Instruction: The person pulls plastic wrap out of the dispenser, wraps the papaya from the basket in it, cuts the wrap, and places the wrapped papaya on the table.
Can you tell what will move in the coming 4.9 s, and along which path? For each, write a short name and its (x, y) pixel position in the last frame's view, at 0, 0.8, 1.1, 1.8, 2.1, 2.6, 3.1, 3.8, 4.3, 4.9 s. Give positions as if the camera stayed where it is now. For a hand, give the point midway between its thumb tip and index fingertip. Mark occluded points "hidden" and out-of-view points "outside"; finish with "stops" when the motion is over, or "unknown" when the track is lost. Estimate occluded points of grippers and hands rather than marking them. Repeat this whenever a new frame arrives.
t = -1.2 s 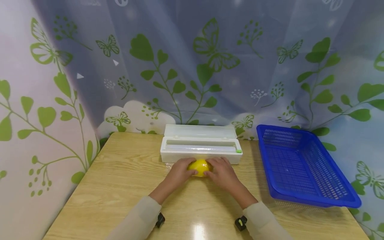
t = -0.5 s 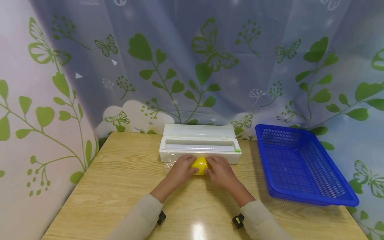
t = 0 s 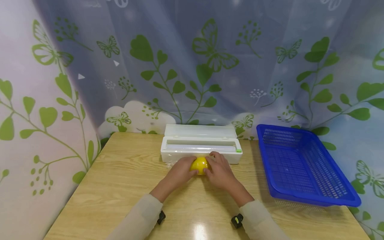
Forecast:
left hand: (198, 163) (197, 164) (201, 160) (220, 148) (231, 148) (236, 148) (238, 148) (235, 148) (230, 149) (180, 146)
right hand: (204, 161) (204, 164) (216, 153) (233, 147) stops

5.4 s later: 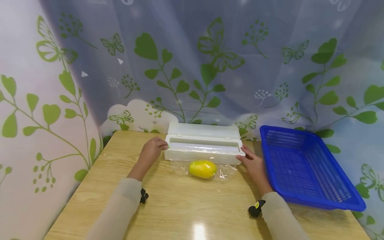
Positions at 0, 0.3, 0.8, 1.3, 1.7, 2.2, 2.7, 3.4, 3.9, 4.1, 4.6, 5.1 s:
yellow papaya: (203, 169) (203, 169) (203, 169) (203, 169) (203, 169) (203, 169) (203, 172) (201, 178) (202, 176) stops
sheet of clear plastic wrap: (204, 166) (204, 166) (204, 166) (204, 164) (204, 164) (204, 163) (204, 166) (202, 176) stops
left hand: (170, 145) (170, 145) (172, 145) (174, 147) (175, 147) (175, 147) (174, 148) (171, 156) (172, 163) (170, 173) (167, 175) (169, 164)
right hand: (237, 149) (237, 149) (237, 149) (236, 150) (235, 151) (235, 152) (234, 155) (235, 162) (233, 168) (232, 179) (232, 180) (228, 170)

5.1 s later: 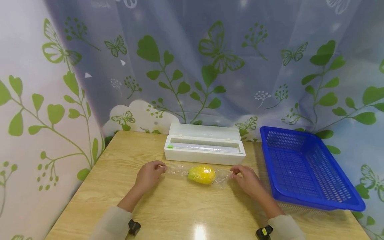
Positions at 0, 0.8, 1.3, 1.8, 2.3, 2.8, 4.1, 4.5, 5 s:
sheet of clear plastic wrap: (200, 175) (203, 174) (203, 172) (204, 175) (204, 175) (209, 182) (206, 188) stops
left hand: (170, 164) (182, 169) (183, 168) (191, 168) (195, 168) (198, 169) (206, 175) stops
right hand: (229, 171) (224, 174) (222, 175) (216, 165) (208, 166) (209, 169) (215, 188) (210, 201) (208, 204)

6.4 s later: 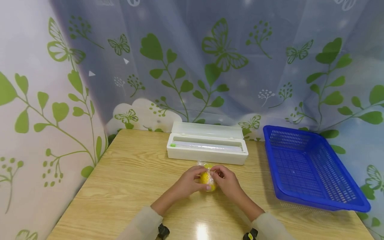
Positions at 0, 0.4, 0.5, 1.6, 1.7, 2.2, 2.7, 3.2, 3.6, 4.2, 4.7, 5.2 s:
right hand: (210, 170) (210, 170) (210, 171) (207, 174) (207, 175) (210, 175) (210, 175) (208, 175) (208, 174) (209, 176) (214, 177) (213, 178)

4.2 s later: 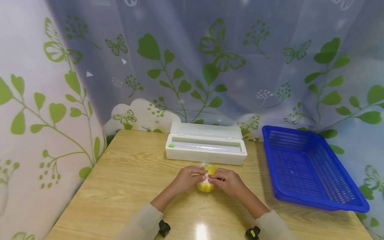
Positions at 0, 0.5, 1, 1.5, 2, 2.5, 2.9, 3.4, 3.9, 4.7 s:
sheet of clear plastic wrap: (206, 179) (209, 182) (211, 184) (213, 189) (214, 189) (213, 188) (214, 189) (212, 188) (213, 185) (212, 183)
right hand: (208, 177) (212, 177) (211, 179) (213, 180) (219, 185) (220, 196) (217, 197) (215, 198) (218, 190) (215, 179)

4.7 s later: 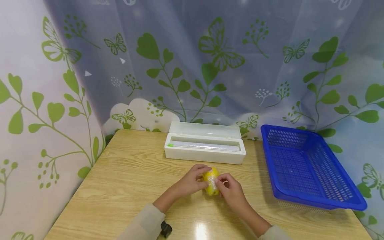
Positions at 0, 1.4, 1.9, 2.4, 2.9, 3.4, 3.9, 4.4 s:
right hand: (214, 178) (213, 178) (212, 178) (213, 179) (214, 176) (214, 176) (214, 175) (217, 168)

